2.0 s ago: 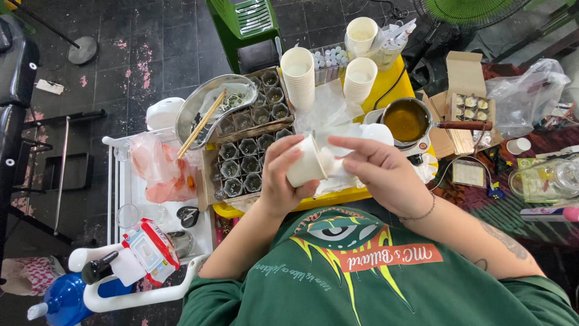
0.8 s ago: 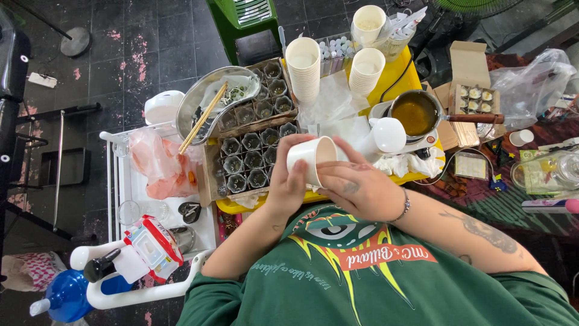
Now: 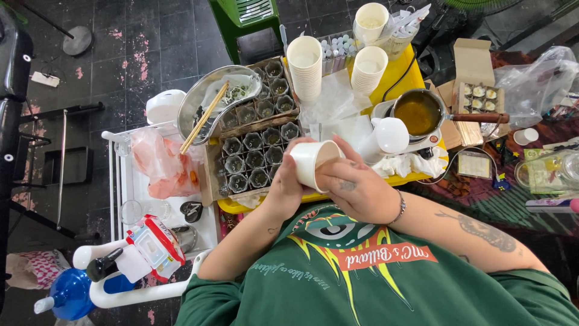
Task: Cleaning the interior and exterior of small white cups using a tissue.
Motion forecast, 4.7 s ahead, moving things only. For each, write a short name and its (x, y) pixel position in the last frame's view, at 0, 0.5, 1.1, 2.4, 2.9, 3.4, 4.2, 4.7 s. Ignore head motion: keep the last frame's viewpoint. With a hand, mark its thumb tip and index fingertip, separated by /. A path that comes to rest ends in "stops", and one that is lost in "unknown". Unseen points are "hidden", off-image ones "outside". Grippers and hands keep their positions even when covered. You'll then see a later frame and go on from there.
small white paper cup: (316, 165) (324, 159) (317, 179) (315, 167) (318, 175) (317, 162) (329, 162) (325, 153)
crumpled white tissue: hidden hidden hidden hidden hidden (340, 181) (357, 151) (327, 169)
left hand: (283, 155)/(313, 143) (284, 170)/(305, 132) (292, 158)/(325, 178) (309, 177)/(307, 150) (294, 162)/(316, 161) (295, 172)/(306, 143) (338, 180)/(334, 169) (331, 179)/(332, 160)
right hand: (330, 190)/(315, 186) (336, 187)/(328, 178) (336, 194)/(310, 188) (330, 168)/(319, 161) (351, 187)/(339, 194) (336, 201)/(329, 173) (342, 159)/(354, 137) (337, 173)/(325, 158)

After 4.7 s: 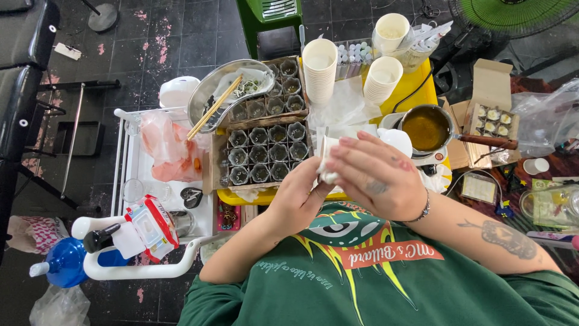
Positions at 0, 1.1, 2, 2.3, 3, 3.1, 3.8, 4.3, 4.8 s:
small white paper cup: (329, 156) (341, 174) (354, 193) (336, 189) (314, 52) stops
small white paper cup: (385, 72) (385, 72) (385, 72) (385, 72) (385, 72) (385, 72) (385, 72) (390, 60) (382, 80)
crumpled white tissue: (329, 172) (336, 149) (342, 168) (391, 152) (483, 165) (473, 172) (445, 183) (437, 189) (492, 143)
left hand: (332, 182)/(335, 164) (325, 206)/(336, 190) (346, 224)/(338, 216) (330, 210)/(334, 214) (322, 71)/(332, 60) (325, 73)/(329, 63) (382, 85)/(390, 80) (387, 79)/(394, 71) (372, 99)/(364, 93)
right hand: (338, 178)/(328, 161) (347, 174)/(332, 146) (360, 170)/(333, 164) (412, 157)/(390, 155) (490, 162)/(496, 156) (481, 167)/(488, 158) (452, 181)/(454, 175) (442, 187)/(446, 180) (486, 152)/(508, 149)

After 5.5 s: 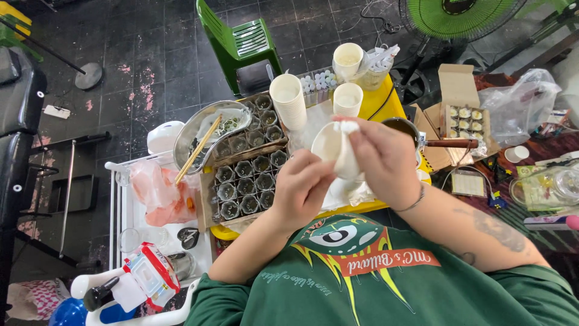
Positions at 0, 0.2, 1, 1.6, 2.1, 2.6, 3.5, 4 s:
small white paper cup: (335, 149) (350, 172) (352, 188) (329, 170) (320, 164) (305, 173) (317, 181) (306, 182)
crumpled white tissue: (346, 128) (332, 143) (347, 149) (370, 142) (344, 152) (334, 173) (315, 211) hidden
left hand: (331, 173)/(333, 166) (332, 194)/(347, 193) (333, 203)/(340, 207) (316, 189)/(321, 194) (305, 168)/(306, 136) (291, 164)/(303, 152) (290, 161)/(312, 160) (310, 209)/(296, 167)
right hand: (357, 139)/(347, 120) (357, 143)/(338, 151) (373, 154)/(354, 155) (384, 145)/(362, 145) (353, 164)/(349, 142) (333, 202)/(307, 191) (342, 208)/(310, 196) (338, 210)/(323, 205)

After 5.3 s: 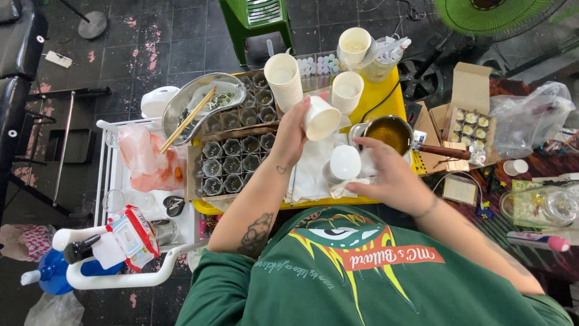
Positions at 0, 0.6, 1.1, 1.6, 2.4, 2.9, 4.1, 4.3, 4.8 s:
small white paper cup: (320, 119) (337, 124) (324, 118) (319, 143) (296, 160) (292, 146) (309, 175) (316, 173) (311, 174)
crumpled white tissue: (360, 172) (346, 179) (336, 185) hidden hidden hidden hidden hidden hidden
left hand: (305, 98)/(324, 94) (328, 102)/(350, 103) (306, 97)/(331, 93) (301, 136)/(312, 117) (276, 172)/(280, 139) (290, 173)/(262, 138) (279, 146)/(324, 165) (283, 181)/(309, 144) (286, 187)/(312, 158)
right hand: (349, 185)/(355, 143) (325, 187)/(333, 155) (337, 197)/(351, 134) (340, 167)/(331, 165) (321, 190)/(303, 181) (309, 177)/(300, 160) (319, 200)/(295, 197) (323, 202)/(306, 198) (316, 217)/(316, 205)

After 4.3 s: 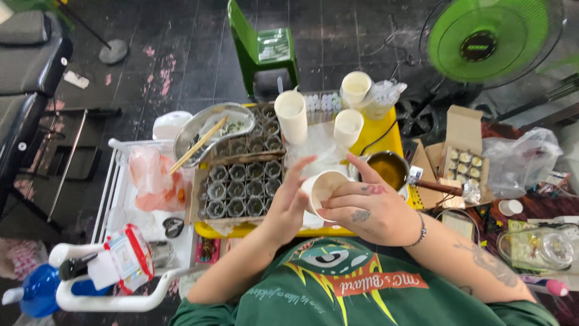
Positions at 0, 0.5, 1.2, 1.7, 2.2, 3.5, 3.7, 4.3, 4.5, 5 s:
small white paper cup: (326, 193) (323, 194) (322, 157) (321, 179) (317, 159) (294, 101) stops
small white paper cup: (349, 122) (349, 122) (349, 122) (349, 122) (349, 122) (354, 127) (355, 123) (350, 121) (342, 144) (331, 154)
crumpled white tissue: hidden hidden hidden hidden (381, 190) (428, 222) (430, 223) (419, 206) (409, 174) (397, 179)
left hand: (298, 196)/(322, 164) (301, 201)/(325, 178) (303, 171)/(314, 137) (304, 141)/(327, 156) (322, 190)/(315, 132) (342, 140)/(360, 135) (354, 139)/(358, 135) (357, 139)/(357, 133) (342, 161)/(339, 126) (329, 164)/(323, 146)
right hand: (335, 218)/(320, 213) (329, 232)/(330, 219) (321, 198)/(315, 172) (336, 202)/(326, 200) (369, 208)/(376, 191) (426, 225)/(426, 218) (428, 225)/(427, 217) (417, 211)/(418, 203) (415, 194)/(412, 184) (337, 182)/(315, 171)

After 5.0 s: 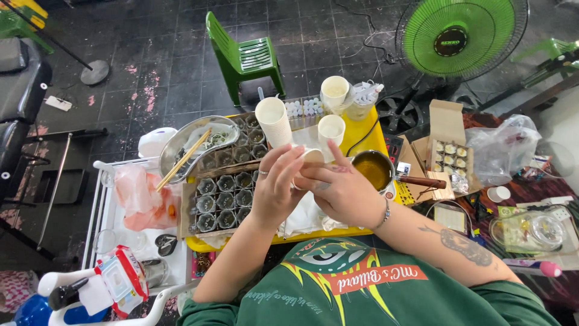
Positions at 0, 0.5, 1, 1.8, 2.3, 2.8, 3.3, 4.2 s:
small white paper cup: (308, 167) (305, 164) (320, 156) (314, 157) (315, 192) (293, 224) (283, 214) (270, 217)
crumpled white tissue: (378, 184) (367, 190) hidden hidden (352, 200) (321, 194) hidden hidden
left hand: (309, 176)/(300, 160) (306, 175)/(300, 154) (320, 168)/(318, 144) (318, 169)/(306, 141) (322, 220)/(309, 176) (313, 249)/(287, 214) (256, 199)/(285, 190) (247, 198)/(271, 197)
right hand: (319, 192)/(296, 184) (372, 195)/(360, 187) (318, 219)/(326, 177) (321, 220)/(327, 177) (355, 210)/(354, 199) (327, 245)/(313, 241) (284, 271)/(268, 231) (277, 247)/(254, 238)

